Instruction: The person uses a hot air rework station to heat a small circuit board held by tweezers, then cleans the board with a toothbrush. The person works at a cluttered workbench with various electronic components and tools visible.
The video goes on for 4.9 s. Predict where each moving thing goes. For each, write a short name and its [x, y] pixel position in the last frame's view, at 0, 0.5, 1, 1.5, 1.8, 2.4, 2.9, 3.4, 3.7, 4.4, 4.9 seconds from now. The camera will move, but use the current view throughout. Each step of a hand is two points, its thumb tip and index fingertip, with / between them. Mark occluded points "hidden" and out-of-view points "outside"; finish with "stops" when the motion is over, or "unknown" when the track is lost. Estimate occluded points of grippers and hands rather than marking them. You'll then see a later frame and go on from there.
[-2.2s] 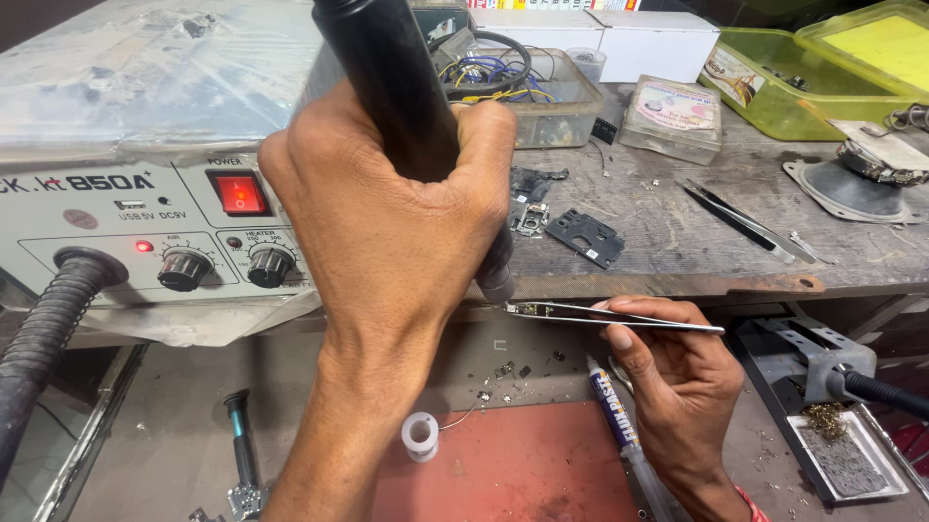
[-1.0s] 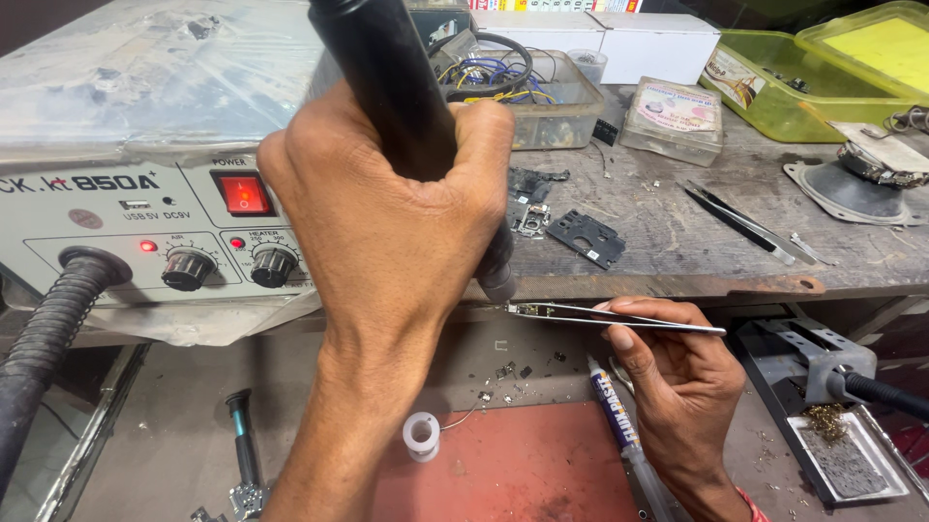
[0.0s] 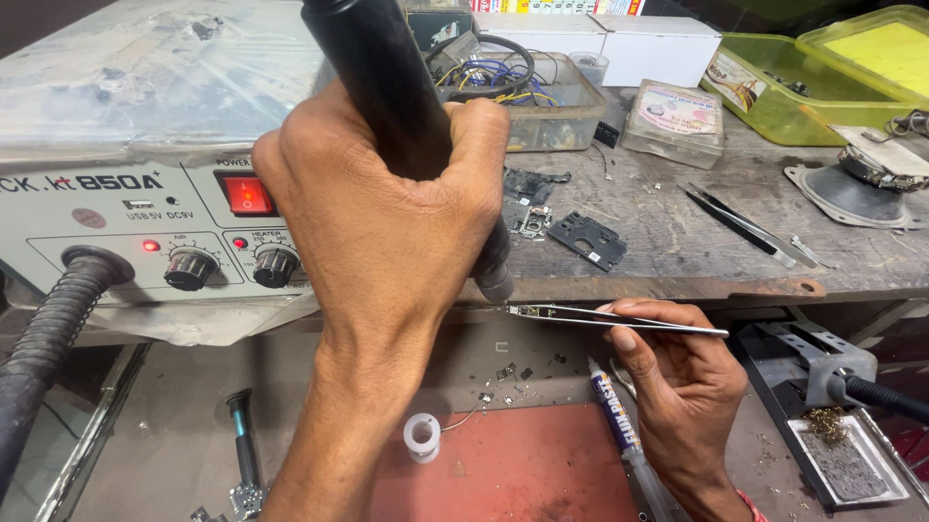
black hot air gun handpiece: [412, 133] [413, 133] [414, 134] [407, 132] [402, 131] [391, 127] [388, 129] [389, 131] [391, 131] [396, 134] [414, 138]
long metal tweezers: [624, 320] [624, 320] [626, 319] [627, 318] [627, 319] [627, 319] [629, 320] [631, 321] [631, 320] [644, 317] [651, 320]
left hand: [454, 99]/[432, 164] [452, 96]/[430, 162] [457, 95]/[430, 161] [450, 92]/[428, 156] [445, 95]/[424, 161] [439, 90]/[407, 167] [436, 88]/[405, 166] [438, 90]/[406, 170] [436, 85]/[401, 166] [449, 80]/[418, 156] [457, 100]/[421, 169]
right hand: [619, 334]/[624, 311] [620, 335]/[624, 309] [622, 333]/[627, 310] [624, 331]/[631, 308] [626, 332]/[631, 308] [627, 331]/[631, 307] [629, 332]/[635, 308] [630, 332]/[636, 309] [632, 332]/[637, 310] [646, 329]/[654, 305] [653, 327]/[661, 307]

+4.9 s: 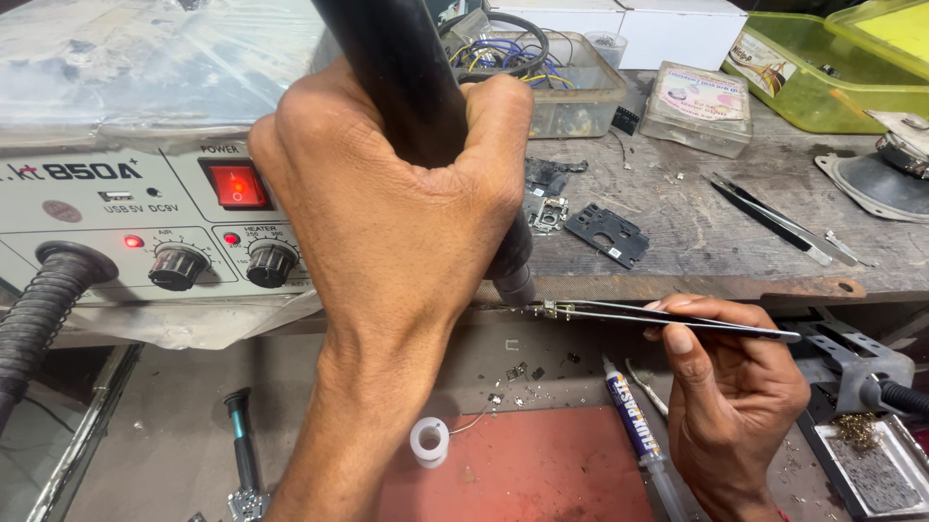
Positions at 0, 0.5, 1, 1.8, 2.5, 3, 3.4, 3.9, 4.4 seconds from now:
left hand: [473, 78]/[433, 157] [466, 68]/[425, 153] [464, 71]/[428, 157] [464, 70]/[422, 163] [481, 81]/[437, 155] [490, 78]/[449, 157] [487, 76]/[448, 145] [487, 76]/[448, 149] [487, 76]/[447, 152]

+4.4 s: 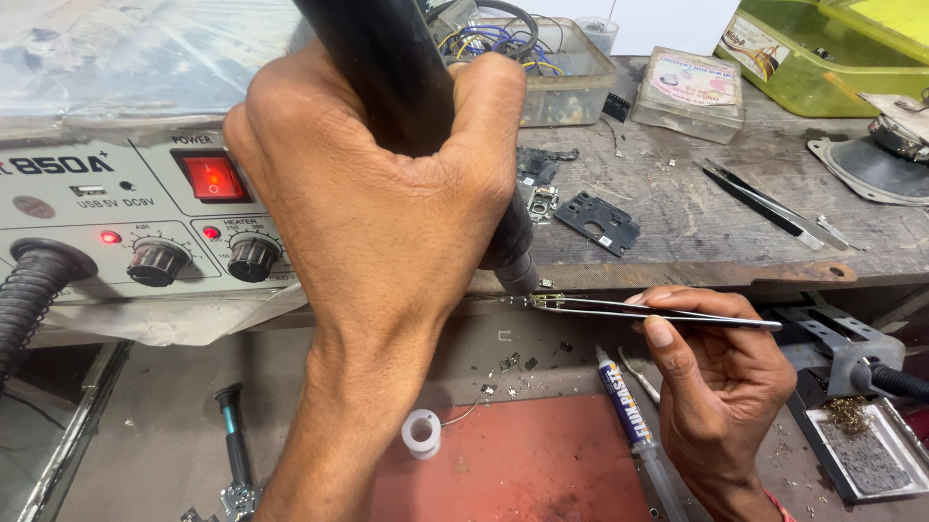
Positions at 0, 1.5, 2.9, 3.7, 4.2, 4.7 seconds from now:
black hot air gun handpiece: [412, 113] [375, 108] [381, 111] stops
left hand: [463, 52]/[422, 134] [433, 38]/[401, 135] [439, 38]/[406, 134] [436, 40]/[411, 131] [439, 40]/[409, 129] [442, 41]/[410, 139]

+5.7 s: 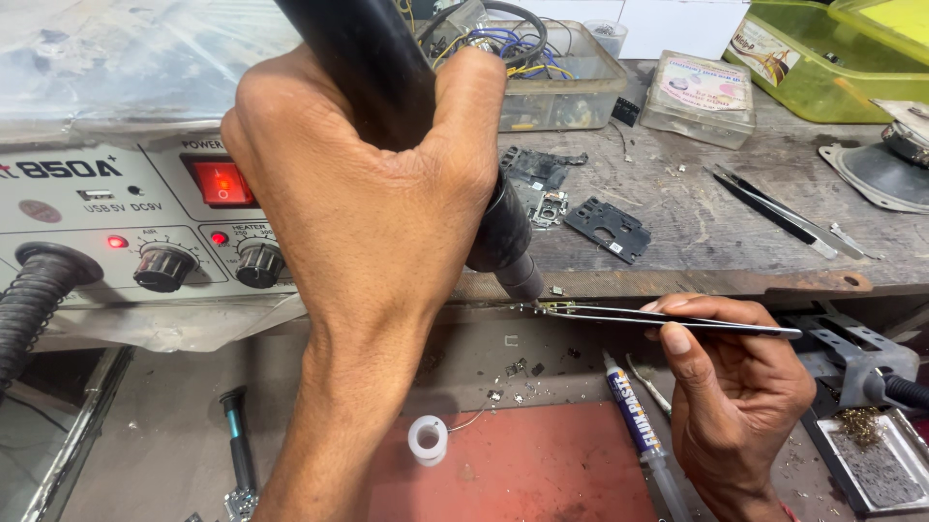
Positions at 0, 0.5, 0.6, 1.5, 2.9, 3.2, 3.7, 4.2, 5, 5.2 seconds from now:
black hot air gun handpiece: [396, 113] [404, 113] [405, 112] [409, 114] [405, 115] [405, 115] [411, 115] [416, 115] [428, 117] [428, 117]
long metal tweezers: [672, 319] [694, 310] [696, 310] [706, 307] [673, 317] stops
left hand: [462, 51]/[422, 151] [459, 58]/[421, 144] [462, 55]/[429, 135] [468, 51]/[427, 142] [469, 47]/[429, 140] [468, 50]/[429, 138] [468, 56]/[434, 143] [474, 50]/[446, 127] [479, 65]/[449, 148] [479, 63]/[449, 145]
right hand: [673, 329]/[683, 316] [693, 317]/[698, 308] [694, 314]/[699, 305] [703, 315]/[713, 301] [673, 327]/[682, 314] stops

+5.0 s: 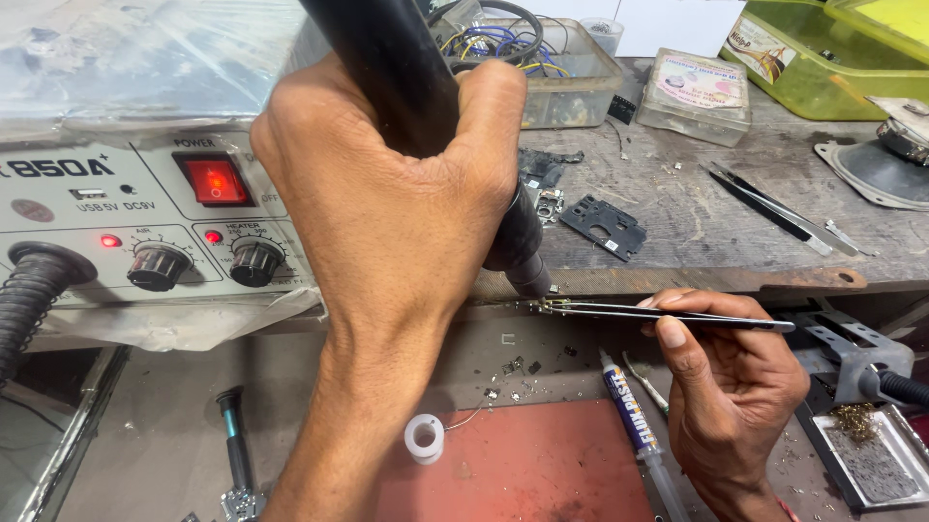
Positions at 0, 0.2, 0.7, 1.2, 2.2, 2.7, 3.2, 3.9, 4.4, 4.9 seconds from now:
long metal tweezers: [668, 315] [668, 315] [667, 314] [667, 315] [666, 316] [668, 316] [668, 315] [670, 315] [681, 312] [698, 304]
right hand: [670, 325]/[677, 311] [670, 325]/[677, 311] [669, 327]/[676, 309] [669, 327]/[676, 309] [669, 327]/[676, 309] [671, 327]/[677, 311] [670, 327]/[677, 311] [671, 326]/[678, 310] [683, 320]/[687, 309] [697, 311]/[705, 299]

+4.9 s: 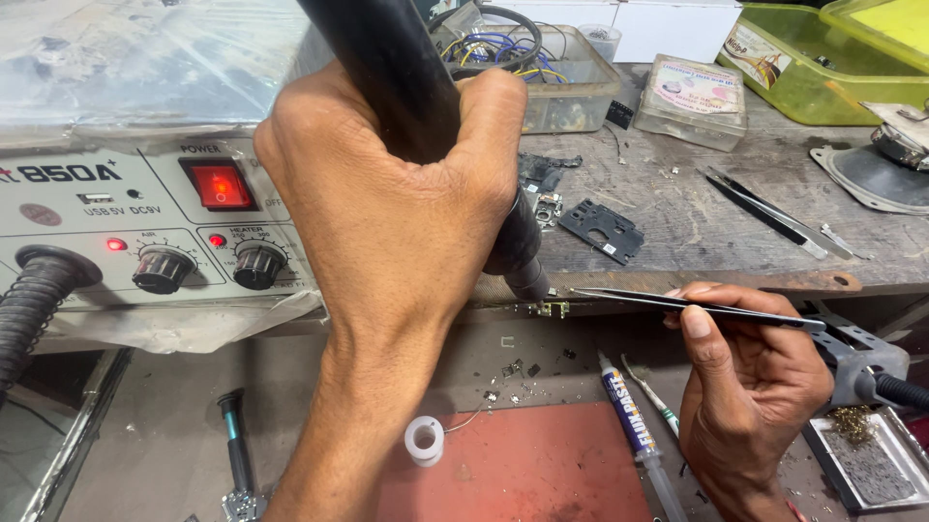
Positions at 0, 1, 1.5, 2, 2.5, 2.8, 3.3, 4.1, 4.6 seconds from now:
long metal tweezers: [697, 306] [704, 316] [700, 319] [698, 317] [684, 321] [673, 327] stops
right hand: [696, 313]/[704, 301] [709, 321]/[711, 309] [706, 330]/[710, 316] [701, 325]/[702, 313] [684, 330]/[686, 320] [675, 335]/[679, 321] stops

